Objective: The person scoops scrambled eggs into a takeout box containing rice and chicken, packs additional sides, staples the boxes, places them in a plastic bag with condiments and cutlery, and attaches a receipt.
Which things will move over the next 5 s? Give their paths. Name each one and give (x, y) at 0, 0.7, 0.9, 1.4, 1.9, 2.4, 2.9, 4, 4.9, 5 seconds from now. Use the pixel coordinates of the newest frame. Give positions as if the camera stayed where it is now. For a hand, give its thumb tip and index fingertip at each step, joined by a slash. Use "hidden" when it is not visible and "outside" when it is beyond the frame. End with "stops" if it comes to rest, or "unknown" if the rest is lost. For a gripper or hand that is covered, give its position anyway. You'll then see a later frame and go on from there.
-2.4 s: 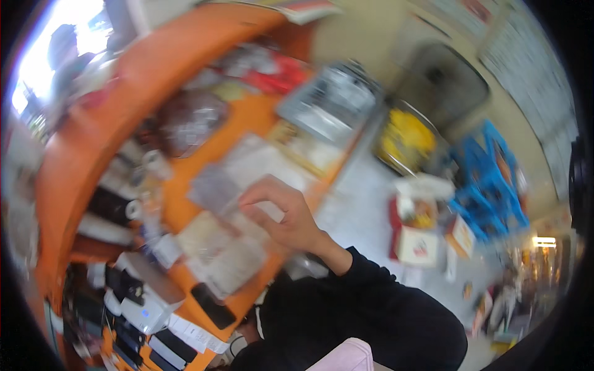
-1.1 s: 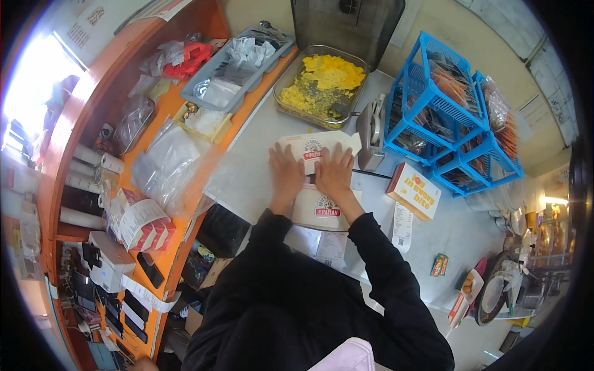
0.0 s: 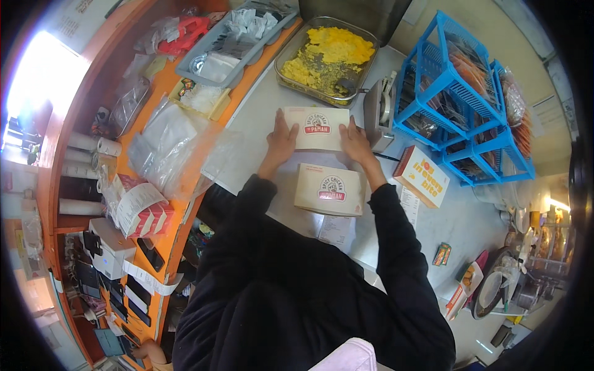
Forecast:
cream and red takeout box: (329, 189) (329, 189) (329, 189) (329, 189) (329, 176) (330, 177) (320, 187) (332, 186) stops
left hand: (301, 126)/(284, 112) (306, 140)/(316, 119) (308, 141)/(318, 122) (310, 149)/(323, 131) (329, 244)/(336, 235) (329, 241)/(337, 228) (233, 237)/(228, 227) (140, 266)/(144, 261) (145, 276)/(149, 268) (142, 276)/(147, 267)
right hand: (340, 128)/(350, 121) (345, 142)/(346, 132) (346, 143)/(345, 133) (343, 165)/(341, 148) (345, 202)/(336, 165) (353, 203)/(344, 160) (331, 205)/(325, 177) (141, 270)/(135, 266) (151, 283)/(135, 268) (149, 281)/(131, 268)

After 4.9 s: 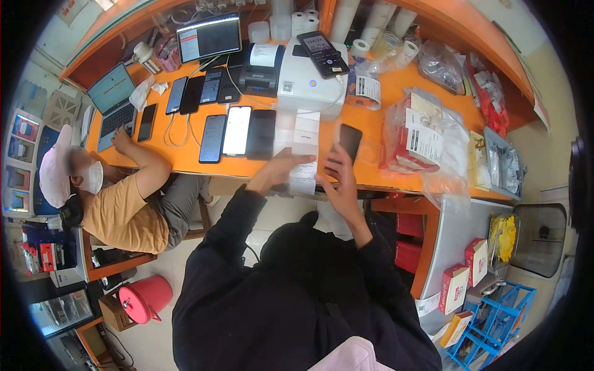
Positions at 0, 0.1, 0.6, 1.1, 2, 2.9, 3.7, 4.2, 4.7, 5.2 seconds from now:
clear plastic bag: hidden hidden hidden hidden hidden hidden hidden hidden (443, 136) (460, 139)
narrow white sticker: hidden (327, 123) (317, 123) (389, 191) hidden (478, 286) (470, 264) hidden hidden hidden
white printed sticker: hidden hidden (310, 173) (344, 209) (446, 293) stops
left hand: (315, 157)/(317, 154) (315, 152)/(319, 151) (315, 152)/(318, 151) (289, 167)/(303, 173) (438, 286)/(451, 285) (464, 266)/(471, 264) (464, 260)/(474, 251) (466, 255)/(473, 251) (442, 149)/(442, 147) (448, 146)/(454, 136)
right hand: (322, 176)/(336, 146) (317, 169)/(330, 139) (320, 163)/(324, 135) (355, 218)/(388, 203) (445, 298)/(441, 316) (473, 292)/(480, 291) (467, 267)/(470, 264) (467, 270)/(477, 260) (453, 158)/(455, 153) (479, 142)/(479, 142)

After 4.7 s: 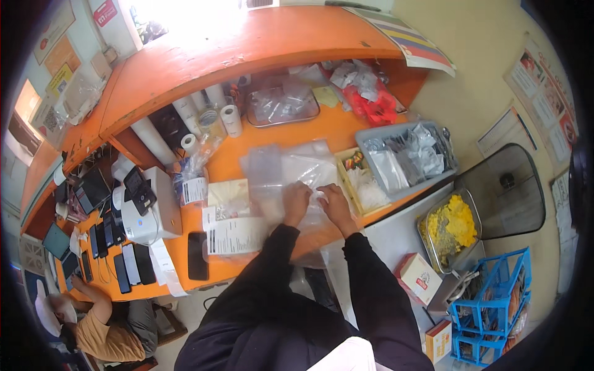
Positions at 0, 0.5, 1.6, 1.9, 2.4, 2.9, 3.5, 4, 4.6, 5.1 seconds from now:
clear plastic bag: (302, 181) (311, 179) (373, 283) (341, 289) (372, 299) (372, 306) (356, 263) (358, 275) (375, 284) (374, 287)
left hand: (311, 192)/(310, 190) (312, 188)/(312, 174) (341, 265)/(348, 260) (344, 284)/(345, 281) (328, 277)/(332, 270) (348, 305)/(352, 299) (351, 291)/(355, 286) (356, 261)/(368, 257) (344, 304)/(358, 296) (343, 281)/(358, 276)
right hand: (322, 198)/(321, 192) (324, 175)/(324, 175) (415, 276)/(426, 273) (349, 304)/(357, 296) (397, 327)/(402, 321) (386, 297)/(400, 282) (358, 268)/(367, 255) (352, 291)/(363, 273) (404, 297)/(427, 270) (413, 289)/(443, 260)

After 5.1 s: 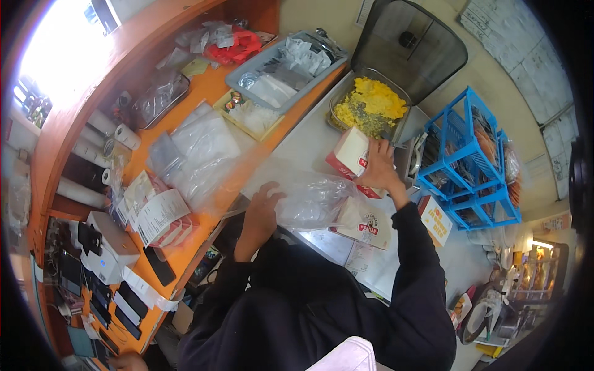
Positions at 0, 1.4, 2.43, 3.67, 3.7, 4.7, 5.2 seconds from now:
cream and red takeout box: (357, 160) (307, 193) (321, 184) hidden hidden hidden hidden
cream and red takeout box: (364, 224) (364, 224) (360, 222) (308, 175) (308, 172) (314, 179) (314, 179)
clear plastic bag: (304, 197) (298, 190) (313, 183) (303, 173) (302, 170) (303, 187) (303, 187)
left hand: (273, 208)/(284, 195) (270, 199)/(280, 166) (271, 176)/(265, 166) (281, 152)/(286, 140) (279, 151)/(285, 139) (265, 100)/(264, 99) (268, 89)/(264, 92)
right hand: (358, 181)/(372, 139) (299, 208)/(296, 172) (363, 245)/(369, 204) (330, 194)/(324, 150) (337, 194)/(331, 150) (310, 78)/(309, 73) (310, 60)/(309, 54)

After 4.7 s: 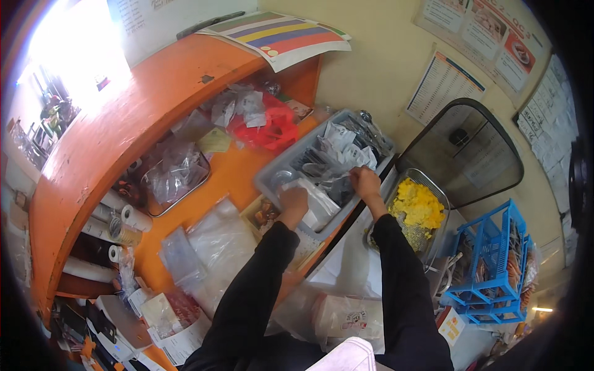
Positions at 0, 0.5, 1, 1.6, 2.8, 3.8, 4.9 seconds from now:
cream and red takeout box: (350, 321) (350, 321) (350, 321) (350, 321) (350, 321) (357, 363) outside
clear plastic bag: (337, 317) (337, 317) (337, 317) (337, 317) (359, 303) (351, 336) (327, 364)
clear disposable plastic glove: (306, 199) (305, 197) (308, 183) (304, 182) (354, 275) hidden hidden
left hand: (301, 200)/(300, 197) (307, 191)/(301, 192) (306, 190)/(301, 186) (301, 192)/(296, 180) (360, 331)/(369, 309) (356, 362)/(368, 332) outside
right hand: (353, 177)/(353, 171) (363, 171)/(363, 163) (317, 193)/(319, 187) (328, 208)/(331, 179) (345, 277)/(346, 272) (360, 347)/(357, 337) (283, 342)/(293, 342)

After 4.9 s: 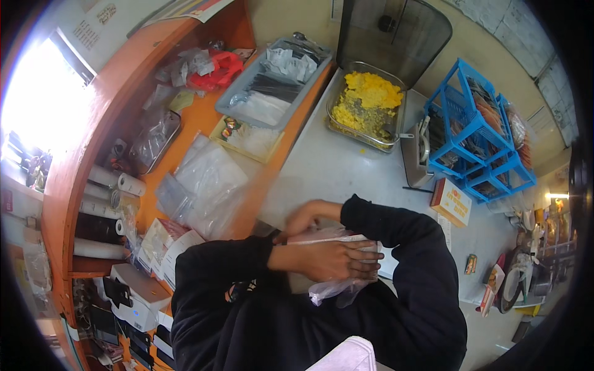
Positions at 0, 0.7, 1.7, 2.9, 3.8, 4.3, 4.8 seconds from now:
cream and red takeout box: (329, 257) (349, 196) (302, 199) (341, 177) stops
clear plastic bag: (331, 262) (348, 198) (304, 203) (326, 191) (330, 196) stops
thin white cable tie: hidden hidden (241, 135) (336, 190) (337, 196) stops
left hand: (352, 284)/(377, 274) (350, 172)/(371, 154) (346, 192)/(336, 173) (335, 185)/(330, 187) (325, 202)/(331, 195) stops
right hand: (270, 236)/(285, 240) (353, 226)/(366, 198) (238, 132)/(236, 125) (342, 197)/(343, 194) (341, 201)/(341, 192) (341, 201)/(343, 197) (340, 198)/(344, 190)

